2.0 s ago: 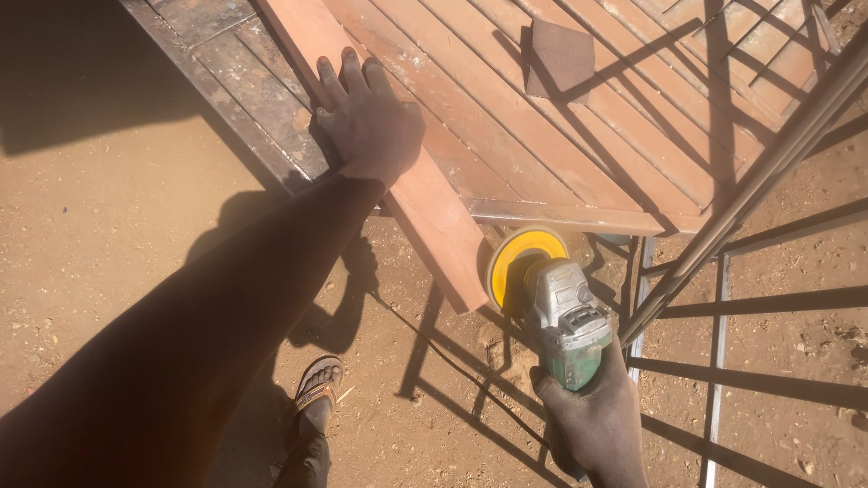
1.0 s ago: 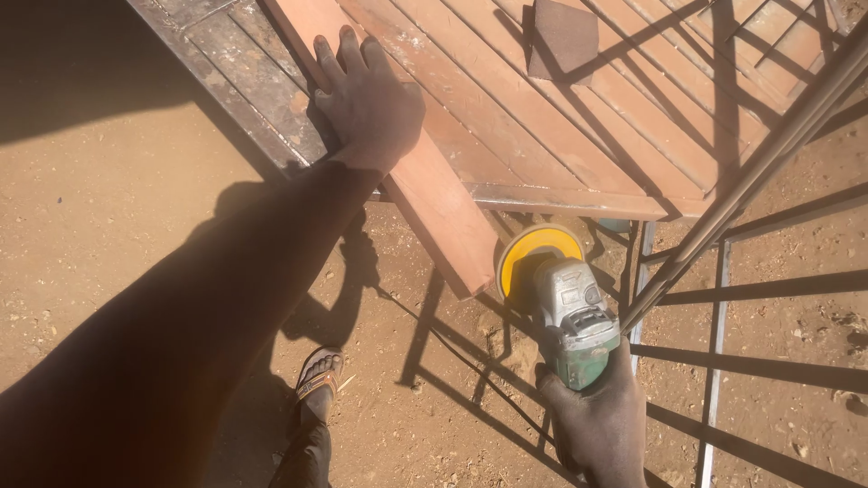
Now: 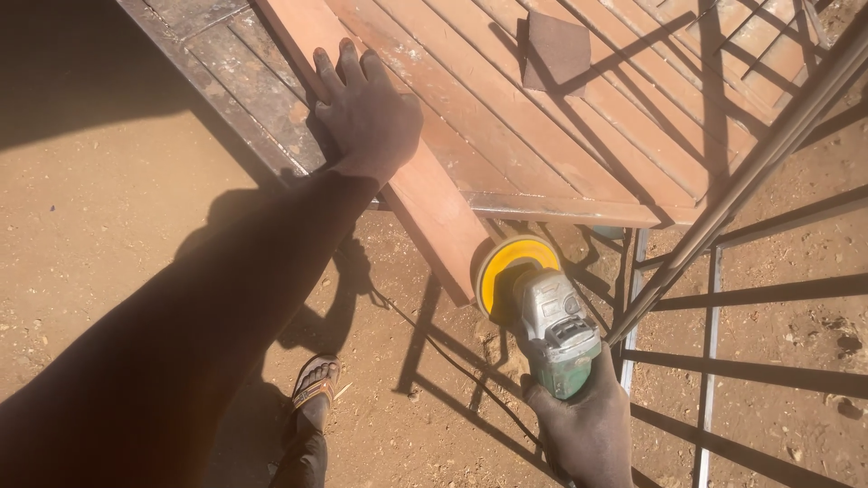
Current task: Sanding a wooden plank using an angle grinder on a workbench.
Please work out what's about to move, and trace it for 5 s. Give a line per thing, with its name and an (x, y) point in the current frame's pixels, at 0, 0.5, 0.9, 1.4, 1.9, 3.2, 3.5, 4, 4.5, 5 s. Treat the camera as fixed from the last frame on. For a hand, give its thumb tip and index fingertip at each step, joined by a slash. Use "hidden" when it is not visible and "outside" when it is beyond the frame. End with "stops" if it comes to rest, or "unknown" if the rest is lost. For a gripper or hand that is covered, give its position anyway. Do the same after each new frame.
long reddish wooden plank: (412, 178) (413, 180) (414, 181) (413, 181) (415, 179) (383, 108) (401, 112) (418, 182) stops
green angle grinder with yellow disc: (562, 346) (569, 349) (598, 331) (563, 337) (571, 340) (613, 449) (613, 407) (581, 319) (568, 320) (567, 328)
left hand: (397, 99)/(367, 54) (398, 101)/(371, 60) (395, 100)/(369, 58) (400, 100)/(371, 58) (400, 99)/(372, 60) (478, 218)/(471, 237) (437, 131)/(373, 100) (413, 90)/(381, 53) stops
right hand: (530, 382)/(559, 352) (535, 383)/(572, 356) (555, 361)/(589, 337) (512, 373)/(555, 343) (522, 368)/(566, 342) (582, 467)/(612, 448) (568, 433)/(600, 404) (548, 344)/(561, 322) (536, 352)/(551, 329) (530, 361)/(561, 330)

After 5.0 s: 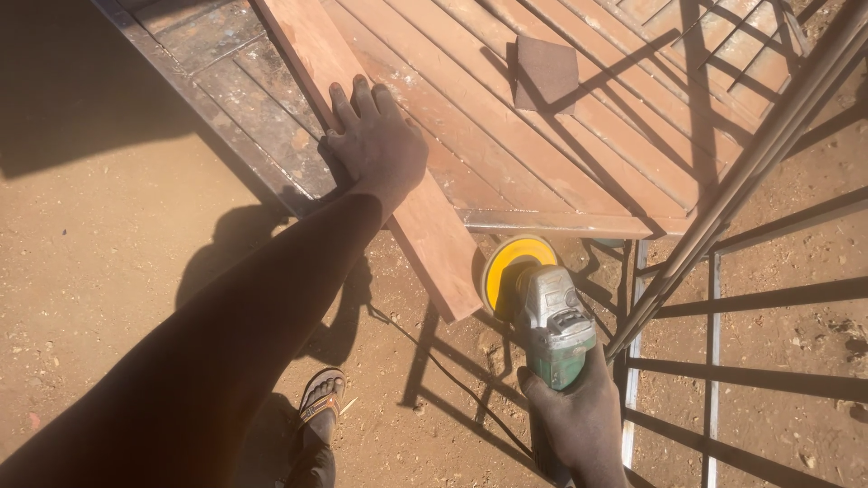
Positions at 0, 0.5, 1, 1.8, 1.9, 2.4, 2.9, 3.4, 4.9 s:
green angle grinder with yellow disc: (560, 342) (565, 353) (538, 364) (578, 351) (569, 346) (538, 367) (562, 356) (556, 346) (560, 360)
right hand: (525, 375)/(556, 343) (528, 382)/(563, 357) (507, 398)/(542, 363) (538, 377)/(564, 352) (532, 374)/(559, 349) (516, 388)/(553, 360) (521, 385)/(558, 365) (515, 368)/(553, 347) (520, 384)/(559, 360)

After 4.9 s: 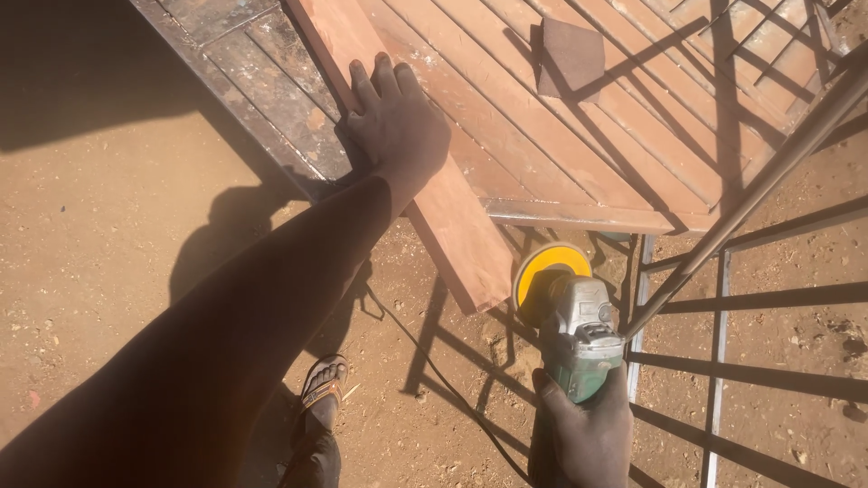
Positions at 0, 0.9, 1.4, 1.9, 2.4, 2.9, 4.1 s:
long reddish wooden plank: (442, 197) (396, 142) (429, 183) (430, 194) stops
green angle grinder with yellow disc: (583, 352) (603, 453) (591, 409) (573, 352) (559, 359) (560, 364) (580, 370)
left hand: (426, 108)/(399, 66) (454, 207)/(452, 205) (444, 87)/(403, 39) (438, 98)/(407, 53) (428, 103)/(409, 54) stops
right hand: (543, 376)/(581, 352) (569, 465)/(592, 450) (548, 435)/(577, 400) (529, 374)/(562, 338) (514, 385)/(559, 356) (517, 391)/(564, 369) (536, 396)/(584, 363)

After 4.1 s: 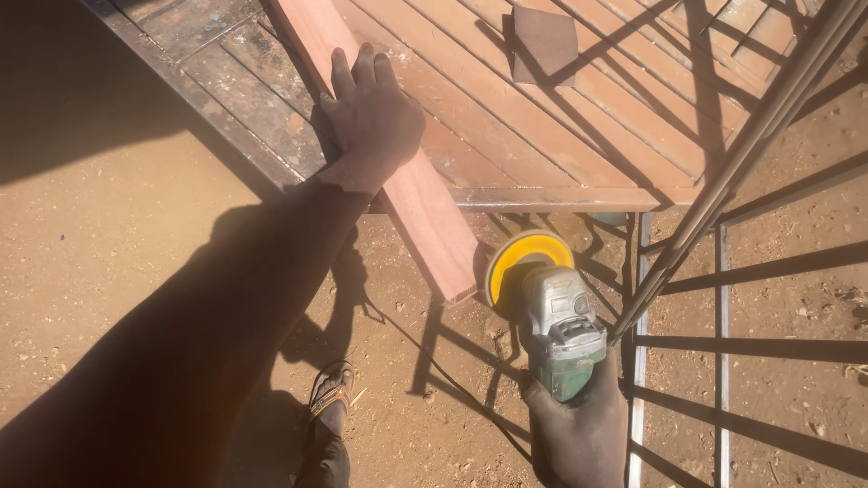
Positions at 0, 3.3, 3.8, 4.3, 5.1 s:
long reddish wooden plank: (412, 184) outside outside outside outside
green angle grinder with yellow disc: (566, 347) (377, 105) outside outside outside
left hand: (399, 101)/(381, 56) (244, 16)/outside outside outside outside
right hand: (524, 376)/(570, 341) (314, 99)/(336, 123) unknown

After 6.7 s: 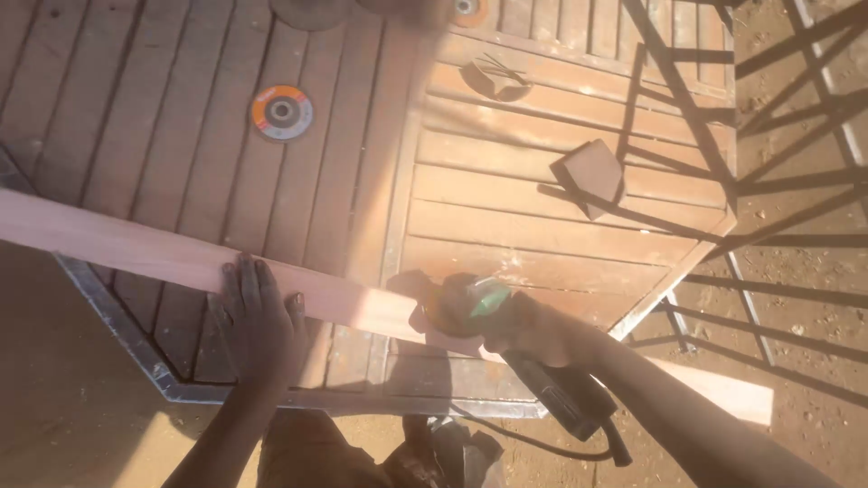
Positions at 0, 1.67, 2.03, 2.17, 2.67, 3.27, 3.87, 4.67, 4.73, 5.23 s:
long reddish wooden plank: (350, 305) (476, 287) (375, 300) (320, 295) (32, 224) outside outside (222, 273) (252, 284) (439, 324)
green angle grinder with yellow disc: (499, 314) hidden hidden hidden (258, 175) outside outside (419, 273) (440, 288) (684, 381)
left hand: (295, 298)/(257, 262) (434, 306)/(445, 264) (463, 354)/(469, 319) (441, 337)/(427, 288) outside outside outside (161, 240)/(112, 221) (193, 248)/(144, 228) (479, 330)/(459, 293)

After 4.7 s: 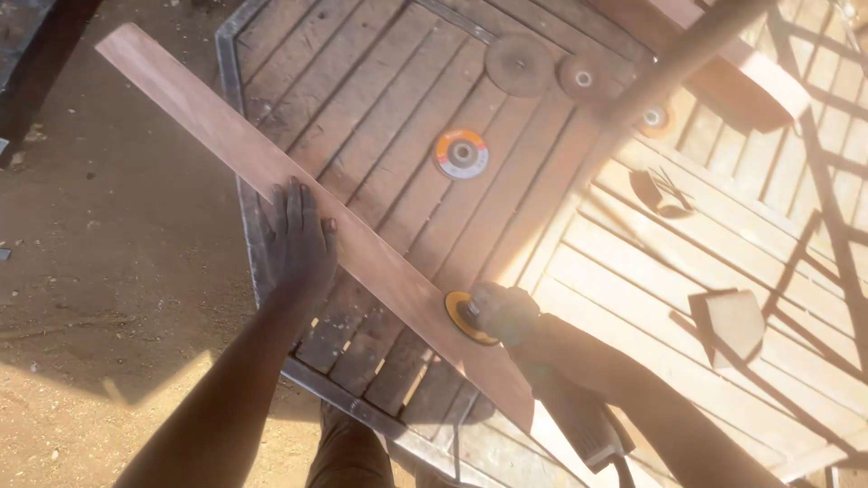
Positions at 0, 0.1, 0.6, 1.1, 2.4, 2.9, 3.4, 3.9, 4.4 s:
long reddish wooden plank: (382, 271) (398, 288) (521, 384) outside (535, 405) (511, 362) (345, 266) (202, 178) (150, 144)
green angle grinder with yellow disc: (532, 342) (554, 368) outside outside hidden hidden (480, 278) (169, 80) (93, 27)
left hand: (329, 217)/(303, 187) (350, 234)/(325, 203) (575, 427)/(571, 381) outside (523, 430)/(532, 375) (506, 370)/(504, 335) (250, 207)/(220, 173) (56, 87)/(18, 66) outside/(20, 67)
right hand: (482, 327)/(484, 307) (512, 362)/(513, 343) outside outside unknown

